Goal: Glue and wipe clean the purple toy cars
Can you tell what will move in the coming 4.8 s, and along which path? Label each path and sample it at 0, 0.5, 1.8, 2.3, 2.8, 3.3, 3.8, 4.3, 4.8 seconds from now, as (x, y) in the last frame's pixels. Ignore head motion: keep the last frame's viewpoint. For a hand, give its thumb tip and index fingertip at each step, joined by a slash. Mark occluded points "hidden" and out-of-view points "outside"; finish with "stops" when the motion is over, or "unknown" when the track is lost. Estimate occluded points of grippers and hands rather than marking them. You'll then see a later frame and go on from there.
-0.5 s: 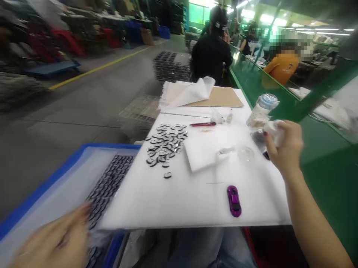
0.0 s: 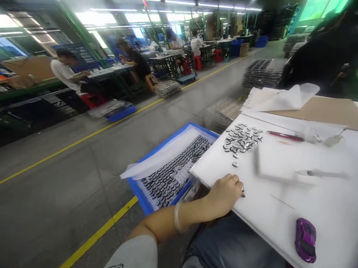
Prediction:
purple toy car: (305, 240) (305, 240) (305, 240) (305, 240) (305, 240) (303, 234) (300, 236) (297, 236) (293, 233)
white wiping cloth: hidden hidden (300, 242) (287, 230) (291, 228) (326, 265) (319, 266) (316, 265) (299, 247)
small black-edged toy windshield: hidden (269, 200) (301, 228) (293, 223) (297, 226) hidden hidden hidden hidden
left hand: (244, 193)/(240, 191) (268, 203)/(269, 198) (304, 227)/(299, 223) (303, 228)/(298, 223) (307, 231)/(301, 226) (308, 248)/(315, 243) (299, 235)/(309, 233) (297, 236)/(308, 233) (299, 250)/(313, 232)

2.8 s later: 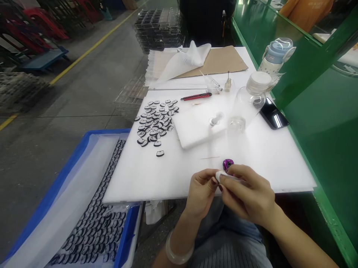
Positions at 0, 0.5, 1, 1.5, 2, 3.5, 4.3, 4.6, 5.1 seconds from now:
purple toy car: (228, 166) (230, 171) (230, 173) (230, 173) (229, 172) (231, 170) (335, 194) outside outside
black smartphone: (272, 112) (272, 112) (272, 112) (272, 112) (272, 112) (272, 112) (272, 112) (272, 112) (263, 107)
white wiping cloth: (220, 176) (248, 177) (246, 180) (244, 180) (234, 178) (270, 165) stops
left hand: (219, 179)/(220, 174) (232, 182)/(234, 175) (227, 176)/(231, 170) (226, 178)/(231, 170) (231, 184)/(234, 165) (231, 177)/(233, 164) (220, 171)/(221, 166) (217, 173)/(220, 169) (224, 185)/(228, 180)
right hand: (225, 185)/(218, 180) (243, 174)/(242, 174) (238, 177)/(238, 178) (237, 178)/(239, 182) (240, 182)/(236, 177) (237, 169)/(233, 161) outside/(357, 167) (252, 124)/(253, 117) (254, 112)/(258, 104)

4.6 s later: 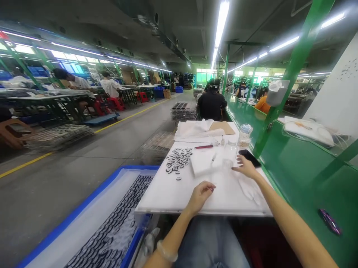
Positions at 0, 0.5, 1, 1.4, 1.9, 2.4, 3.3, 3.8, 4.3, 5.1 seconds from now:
black smartphone: (249, 158) (244, 154) (249, 159) (245, 155) (248, 160) (246, 159) (241, 160) (247, 172) (240, 178) (242, 177)
left hand: (213, 188)/(215, 188) (218, 198)/(221, 197) (234, 200)/(229, 200) (232, 198)/(232, 199) (232, 197)/(233, 200) (232, 196)/(233, 199) (232, 195)/(233, 199) (233, 180)/(233, 180) (235, 182)/(231, 173) (236, 183)/(231, 174)
right hand: (236, 163)/(237, 159) (238, 157)/(241, 152) (246, 163)/(254, 154) (245, 162)/(250, 152) (252, 159)/(252, 156) (245, 164)/(250, 156) (242, 160)/(247, 152) (249, 176)/(245, 164) (245, 181)/(235, 167) (244, 172)/(241, 162)

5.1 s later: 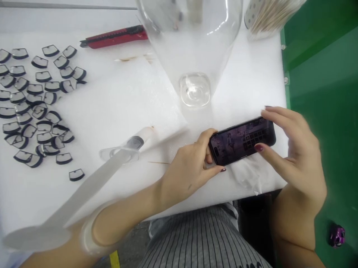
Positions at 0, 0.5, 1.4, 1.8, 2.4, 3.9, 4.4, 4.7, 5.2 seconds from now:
right hand: (253, 145)/(255, 117) (249, 158)/(239, 145) (253, 170)/(249, 149) (255, 173)/(246, 153) (259, 174)/(246, 160) (277, 111)/(262, 114) (277, 133)/(267, 114) (272, 135)/(267, 113) (269, 143)/(263, 113)

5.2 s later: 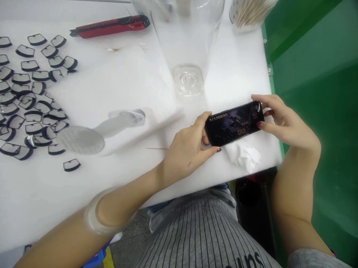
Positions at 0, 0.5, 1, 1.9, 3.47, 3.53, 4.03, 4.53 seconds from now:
black smartphone: (234, 124) (236, 123) (235, 124) (260, 78) (257, 66) (257, 65) (259, 68) (259, 68)
left hand: (221, 147)/(212, 114) (222, 147)/(213, 115) (221, 147)/(213, 116) (217, 150)/(221, 127) (226, 165)/(224, 142) (226, 164)/(224, 143) (240, 173)/(217, 167) (217, 150)/(215, 157)
right hand: (259, 124)/(251, 97) (263, 106)/(251, 100) (251, 134)/(244, 100) (278, 70)/(271, 79) (284, 63)/(277, 62) (286, 62)/(281, 62) (311, 56)/(300, 63) (293, 60)/(287, 67)

